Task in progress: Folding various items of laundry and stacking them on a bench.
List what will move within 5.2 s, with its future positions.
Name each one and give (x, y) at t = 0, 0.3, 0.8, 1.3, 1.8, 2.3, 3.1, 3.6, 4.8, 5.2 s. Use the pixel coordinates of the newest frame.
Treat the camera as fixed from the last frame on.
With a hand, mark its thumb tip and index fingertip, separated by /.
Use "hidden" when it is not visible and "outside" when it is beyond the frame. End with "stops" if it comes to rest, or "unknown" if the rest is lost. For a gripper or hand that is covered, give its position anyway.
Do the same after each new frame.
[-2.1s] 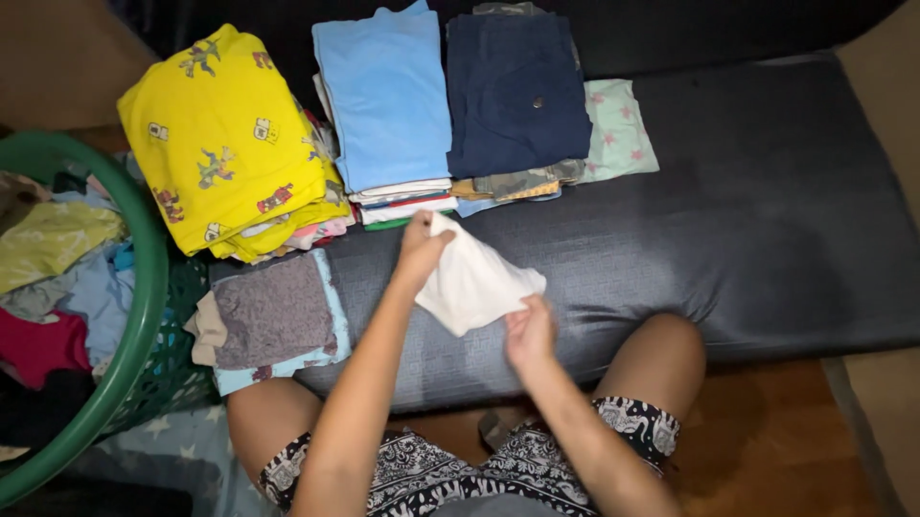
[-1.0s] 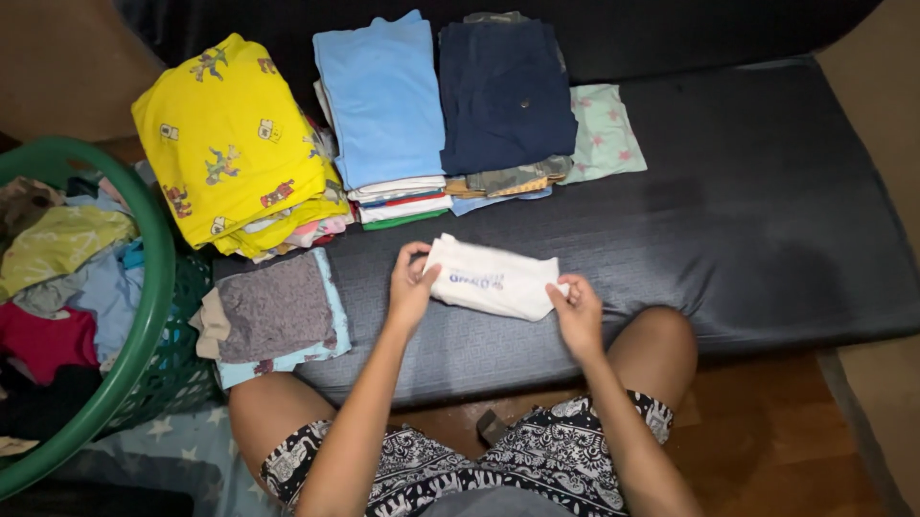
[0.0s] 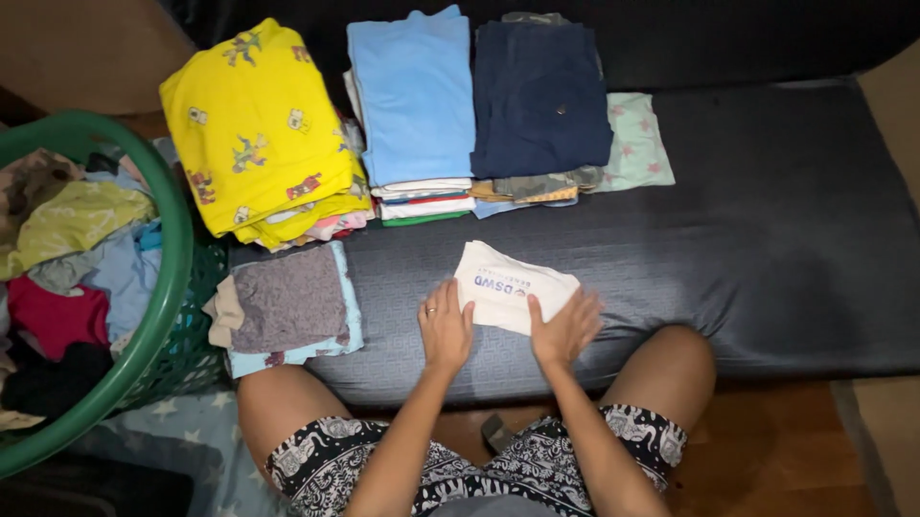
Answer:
white cloth with blue lettering: (513, 289) (507, 296) (378, 300) (270, 316) (274, 310) (262, 318) (218, 324) stops
yellow anchor-print garment: (75, 220) (75, 220) (75, 220) (75, 220) (75, 220) (75, 220) (75, 220) (55, 222) (413, 285) (458, 292)
pale blue striped garment: (63, 271) (63, 271) (63, 271) (63, 271) (63, 271) (63, 271) (63, 271) (66, 270) (292, 313) (292, 313)
left hand: (472, 303)/(452, 280) (486, 310)/(463, 285) (354, 310)/(322, 282) (260, 329)/(220, 307) (290, 320)/(264, 292) (287, 312)/(273, 290) (127, 245)/(116, 240) (137, 233)/(107, 211) (374, 292)/(375, 281) (447, 292)/(443, 274)
right hand: (530, 296)/(582, 280) (529, 308)/(554, 297) (413, 301)/(425, 275) (329, 314)/(331, 273) (311, 340)/(298, 306) (281, 324)/(283, 302) (184, 279)/(183, 256) (209, 260)/(208, 244) (444, 276)/(430, 244) (474, 275)/(469, 250)

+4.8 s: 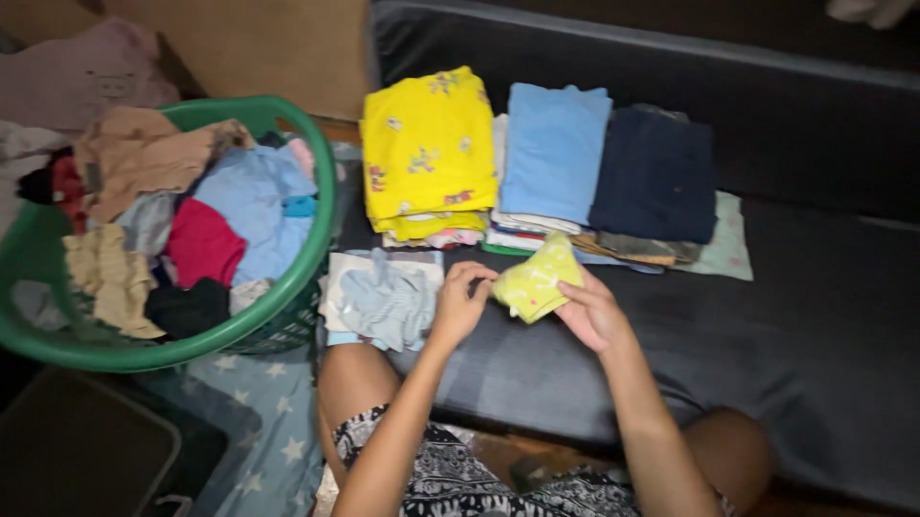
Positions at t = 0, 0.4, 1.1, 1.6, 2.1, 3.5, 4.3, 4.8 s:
yellow anchor-print garment: (539, 280) (571, 296) (595, 308) (561, 313) (561, 306) (555, 320) (548, 320) (589, 339)
left hand: (488, 283)/(490, 275) (560, 295)/(557, 280) (518, 294)/(518, 293) (493, 315)/(502, 298) (496, 315)/(498, 302) (508, 300)/(493, 294) (512, 312)/(486, 302) (550, 320)/(544, 298)
right hand: (563, 280)/(550, 253) (580, 289)/(576, 268) (647, 245)/(659, 216) (535, 387)/(541, 361) (574, 354)/(570, 344) (601, 297)/(610, 289) (583, 318)/(605, 312) (634, 340)/(644, 339)

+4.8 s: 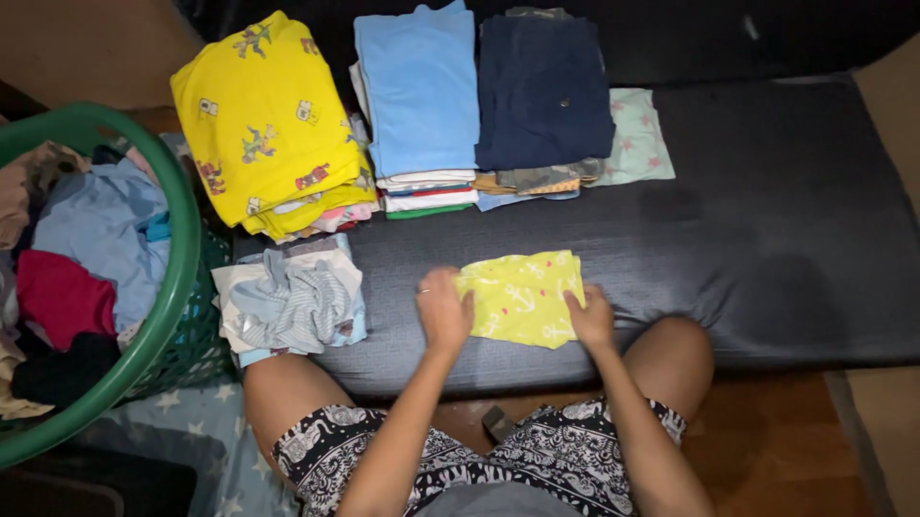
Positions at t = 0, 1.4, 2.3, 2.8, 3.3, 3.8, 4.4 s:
yellow anchor-print garment: (520, 299) (483, 295) (414, 281) (424, 257) (343, 278) (287, 291) (287, 291)
pale blue striped garment: (293, 299) (293, 299) (293, 299) (309, 299) (461, 378) (448, 372) (444, 313)
left hand: (470, 293)/(458, 272) (467, 313)/(449, 296) (390, 295)/(383, 287) (345, 323)/(335, 314) (429, 343)/(426, 336) (412, 338)/(410, 328) (370, 282)/(379, 274)
right hand: (568, 287)/(579, 283) (479, 306)/(502, 275) (425, 292)/(418, 279) (432, 262)/(429, 241) (343, 278)/(336, 259) (376, 288)/(385, 259) (459, 268)/(453, 275)

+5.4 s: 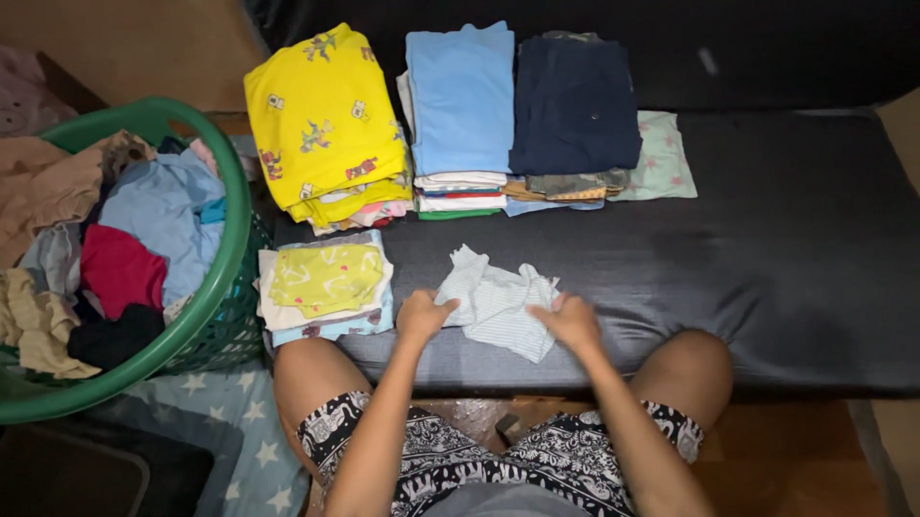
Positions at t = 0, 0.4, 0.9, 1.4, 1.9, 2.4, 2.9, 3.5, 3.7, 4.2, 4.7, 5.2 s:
pale blue striped garment: (497, 302) (524, 267) (521, 276) (538, 285) (544, 260) (552, 290) (528, 288) (513, 285) (512, 289) (500, 289) (482, 300) (489, 310)
left hand: (459, 302)/(443, 302) (437, 236)/(441, 235) (445, 222)/(440, 213) (455, 256)/(454, 222) (452, 224)/(458, 212) (459, 273)/(459, 267) (452, 248)/(444, 234) (583, 339)/(614, 321) (575, 344)/(606, 324) (539, 313)/(539, 304) (464, 336)/(458, 345) (461, 291)/(448, 287)
right hand: (534, 307)/(550, 313) (629, 246)/(618, 249) (600, 291)/(611, 240) (629, 261)/(624, 242) (653, 242)/(654, 218) (643, 296)/(641, 289) (611, 247)/(614, 234) (576, 261)/(570, 251) (573, 263)/(569, 251) (545, 251)/(539, 242) (483, 279)/(476, 261) (507, 354)/(508, 348)

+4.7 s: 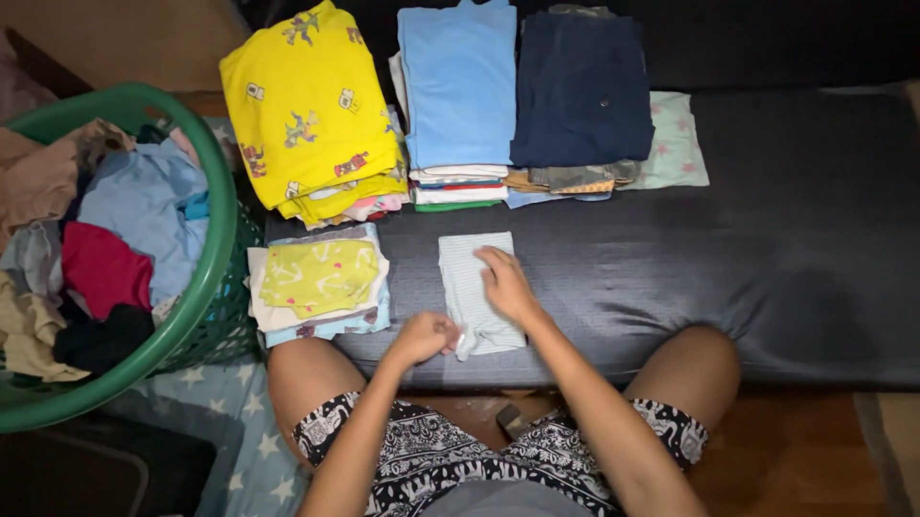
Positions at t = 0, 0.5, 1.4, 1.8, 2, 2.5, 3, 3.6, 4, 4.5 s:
pale blue striped garment: (480, 293) (487, 304) (516, 224) (508, 292) (509, 281) (516, 280) (539, 278) outside outside outside
left hand: (461, 330)/(455, 339) (458, 282)/(446, 278) (481, 228)/(468, 208) (483, 305)/(465, 280) (488, 288)/(475, 262) (496, 293)/(476, 262) (515, 284)/(509, 259) (639, 257)/(645, 233) (639, 242)/(645, 222) (576, 221)/(582, 201)
right hand: (482, 271)/(474, 252) (505, 350)/(507, 344) (556, 241)/(579, 210) (546, 324)/(561, 301) (538, 293)/(555, 282) (543, 297)/(563, 284) (561, 295)/(558, 281) (851, 255)/(913, 257) (725, 253)/(758, 237) (626, 223)/(644, 195)

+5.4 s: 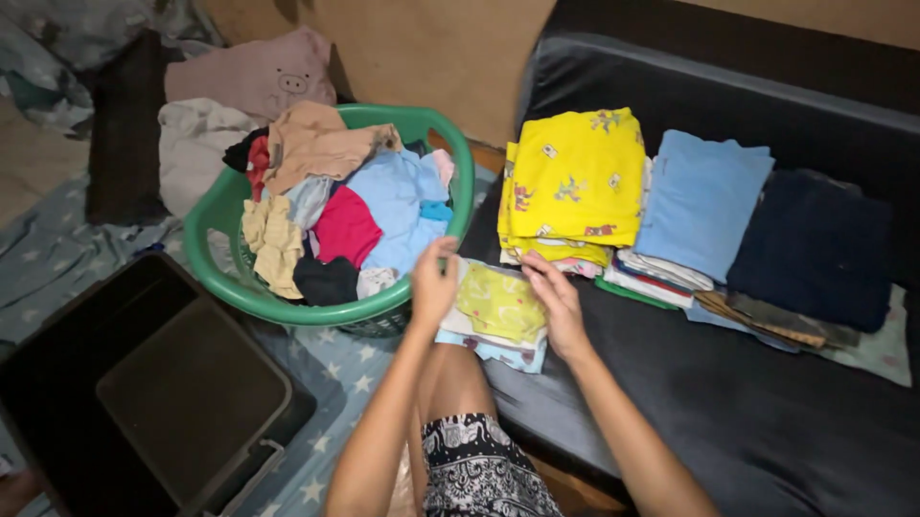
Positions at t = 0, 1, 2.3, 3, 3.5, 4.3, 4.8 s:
light blue T-shirt: (392, 201) (388, 195) (663, 365) (744, 392) (742, 430) (700, 400) (701, 385)
left hand: (453, 257)/(452, 240) (425, 242)/(415, 233) (650, 295)/(649, 295) (648, 307)/(650, 288) (662, 314)/(653, 290) (563, 450)/(588, 429) (598, 409)/(601, 403)
right hand: (534, 277)/(525, 259) (500, 280)/(490, 272) (752, 316)/(747, 309) (877, 424)/(872, 421) outside/(914, 440) (740, 516)/(751, 502) (765, 495)/(764, 489)

